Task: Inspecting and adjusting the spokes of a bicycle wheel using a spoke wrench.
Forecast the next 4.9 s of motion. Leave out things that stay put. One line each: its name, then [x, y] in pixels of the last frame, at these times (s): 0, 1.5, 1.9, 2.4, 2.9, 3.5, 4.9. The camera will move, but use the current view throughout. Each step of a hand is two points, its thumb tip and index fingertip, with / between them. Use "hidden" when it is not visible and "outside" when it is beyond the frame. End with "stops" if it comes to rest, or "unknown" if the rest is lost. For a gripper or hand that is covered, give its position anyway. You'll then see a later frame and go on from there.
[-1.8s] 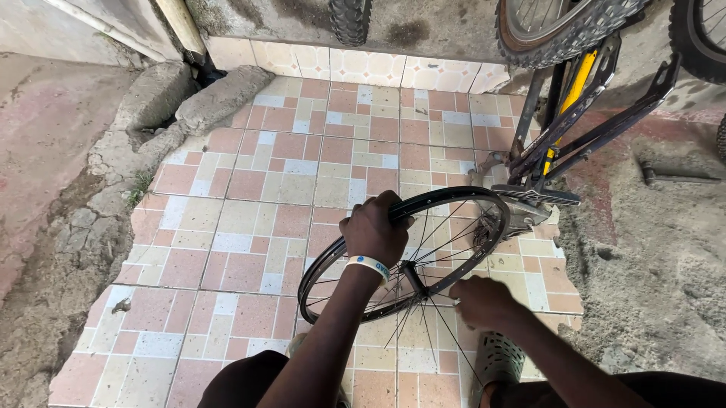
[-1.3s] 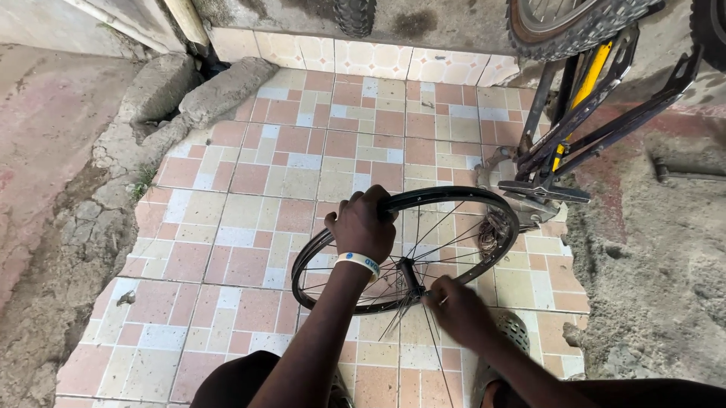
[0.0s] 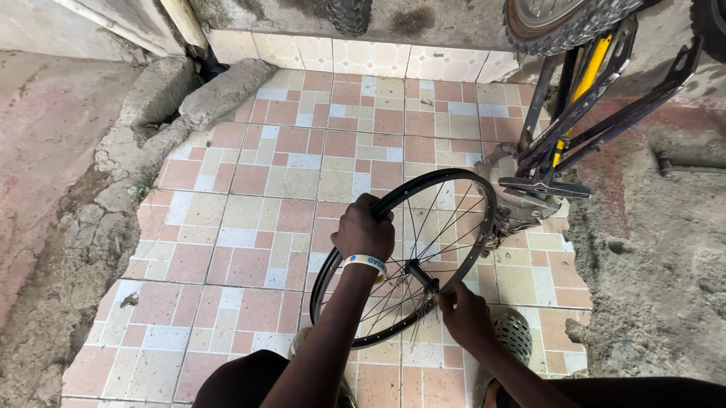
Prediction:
black spoked bicycle wheel without tire: [411, 263] [413, 242] [446, 209] [475, 204] [484, 202] [455, 245] [470, 237]
left hand: [380, 219]/[385, 210] [405, 206]/[380, 223] [384, 207]/[373, 216] [387, 232]/[379, 242] [416, 273]/[376, 284] [451, 248]/[446, 249] [451, 245]/[451, 242]
right hand: [436, 297]/[444, 297] [460, 286]/[453, 293] [483, 240]/[460, 250] [498, 220]/[491, 229] [507, 212]/[548, 216] [462, 253]/[510, 219] [468, 252]/[505, 199]

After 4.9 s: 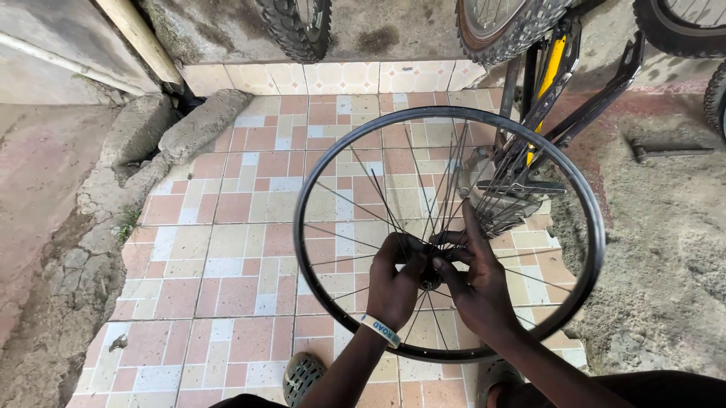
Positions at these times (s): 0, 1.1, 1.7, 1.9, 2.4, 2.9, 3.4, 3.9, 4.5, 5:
black spoked bicycle wheel without tire: [438, 247] [361, 214] [387, 222] [410, 225] [392, 234] [363, 226] [418, 247] [409, 253] [354, 220] [362, 230]
left hand: [420, 256]/[421, 253] [360, 227]/[363, 229] [367, 225]/[377, 225] [387, 229]/[395, 229] [358, 240]/[363, 237] [349, 233]/[351, 231] [389, 252]/[393, 252] [375, 261]/[380, 257] [321, 232]/[321, 228] [368, 239]/[370, 241]
right hand: [437, 262]/[468, 206] [420, 299]/[432, 263] [437, 315]/[423, 338] [429, 237]/[435, 227] [499, 212]/[508, 218] [449, 233]/[446, 215] [426, 230]/[430, 230] [423, 267]/[429, 271] [475, 250]/[462, 258] [441, 243]/[441, 236]

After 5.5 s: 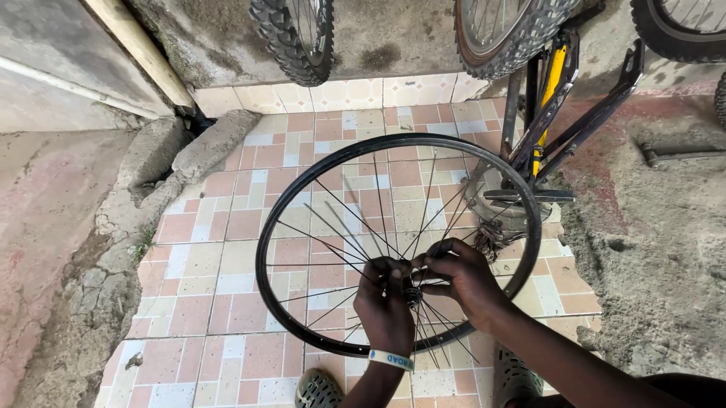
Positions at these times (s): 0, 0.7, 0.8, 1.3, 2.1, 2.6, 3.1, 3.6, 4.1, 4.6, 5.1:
black spoked bicycle wheel without tire: [403, 256] [423, 284] [429, 289] [424, 283] [373, 254] [339, 264] [383, 249] [395, 232] [426, 213] [438, 210] [440, 210]
left hand: [394, 272]/[399, 270] [400, 288]/[403, 286] [403, 288]/[406, 288] [395, 288]/[405, 289] [350, 238]/[368, 241] [348, 234]/[361, 241] [363, 232]/[374, 242] [316, 251]/[320, 246] [342, 261]/[304, 264] [400, 254]/[407, 246] [380, 254]/[388, 253]
right hand: [425, 261]/[429, 258] [432, 270]/[428, 258] [427, 266]/[437, 257] [451, 230]/[441, 225] [492, 247]/[490, 242] [480, 226]/[500, 188] [498, 194]/[499, 196] [540, 196]/[543, 200] [599, 170]/[604, 182] [612, 167]/[618, 179] [610, 169]/[621, 187]

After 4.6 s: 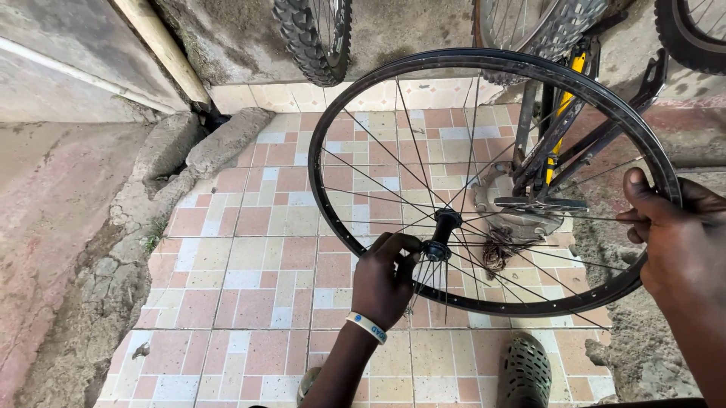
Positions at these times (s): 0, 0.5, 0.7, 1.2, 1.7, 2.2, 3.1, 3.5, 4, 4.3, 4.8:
black spoked bicycle wheel without tire: [451, 213] [454, 213] [455, 216] [424, 240] [414, 253] [405, 245] [399, 248] [430, 263] [451, 269] [435, 262] [433, 258]
left hand: [412, 255]/[419, 247] [391, 254]/[399, 253] [376, 245]/[384, 244] [377, 234]/[357, 224] [390, 240]/[399, 225] [402, 244]/[413, 262] [402, 251]/[414, 265] [429, 266]/[440, 278] [438, 268]/[446, 269] [433, 267]/[440, 281] [433, 267]/[442, 277]
right hand: [632, 176]/[637, 189] [630, 178]/[640, 197] [622, 179]/[627, 187] [565, 206]/[569, 204] [542, 211]/[546, 215] [473, 268]/[467, 263] [496, 246]/[509, 225] [475, 238]/[482, 216] [450, 256]/[460, 210] [446, 265]/[446, 268] [441, 265]/[434, 271]

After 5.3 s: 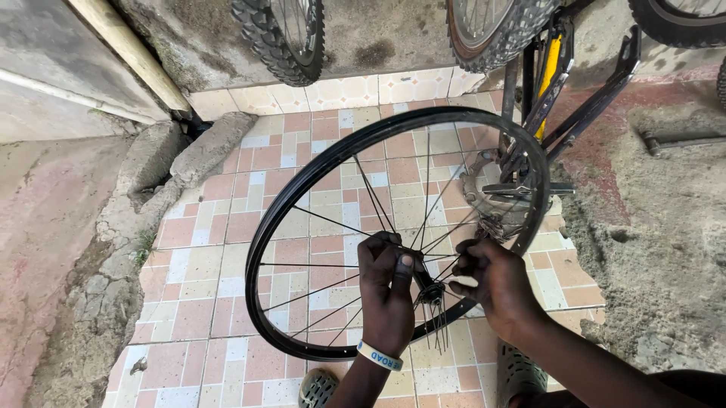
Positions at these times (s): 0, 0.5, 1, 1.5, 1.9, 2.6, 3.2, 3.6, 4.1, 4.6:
black spoked bicycle wheel without tire: [406, 249] [380, 244] [388, 249] [401, 244] [400, 257] [394, 260] [385, 248] [390, 246] [388, 243] [401, 250]
left hand: [406, 255]/[419, 268] [381, 252]/[396, 265] [391, 255]/[404, 268] [401, 251]/[414, 263] [390, 247]/[403, 237] [385, 245]/[397, 229] [368, 241]/[382, 232] [370, 242]/[384, 233] [369, 241]/[384, 250] [379, 245]/[390, 256]
right hand: [471, 249]/[463, 250] [447, 281]/[446, 291] [490, 197]/[535, 153] [542, 171]/[551, 185] [534, 183]/[542, 201] [529, 190]/[536, 211] [430, 278]/[418, 269] [409, 296]/[406, 289] [413, 286]/[427, 284] [414, 299]/[416, 303]

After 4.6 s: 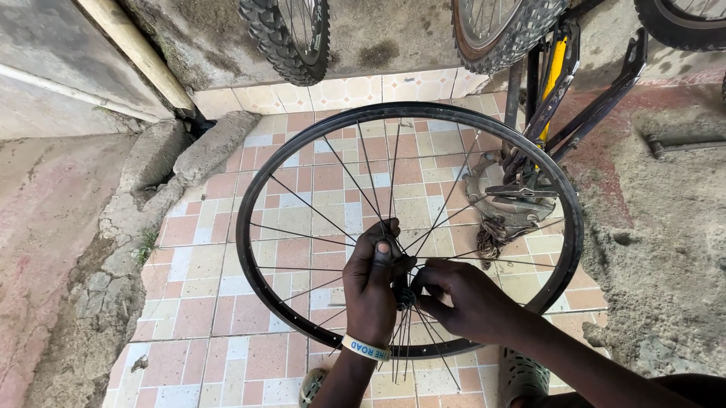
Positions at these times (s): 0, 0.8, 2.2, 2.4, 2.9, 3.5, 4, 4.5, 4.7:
black spoked bicycle wheel without tire: [406, 249] [386, 244] [397, 244] [395, 245] [389, 250] [398, 254] [393, 257] stops
left hand: [384, 243]/[395, 254] [369, 240]/[386, 253] [387, 245]/[402, 254] [381, 243]/[396, 254] [365, 240]/[383, 254] [369, 240]/[384, 246] [363, 241]/[375, 253] [359, 241]/[367, 251] [355, 241]/[365, 249]
right hand: [418, 298]/[420, 303] [450, 261]/[446, 262] [453, 265]/[479, 252] [457, 266]/[480, 252] [465, 259]/[470, 247] [410, 297]/[405, 301] [409, 297]/[402, 303] [405, 303]/[401, 304] [407, 303]/[401, 301]

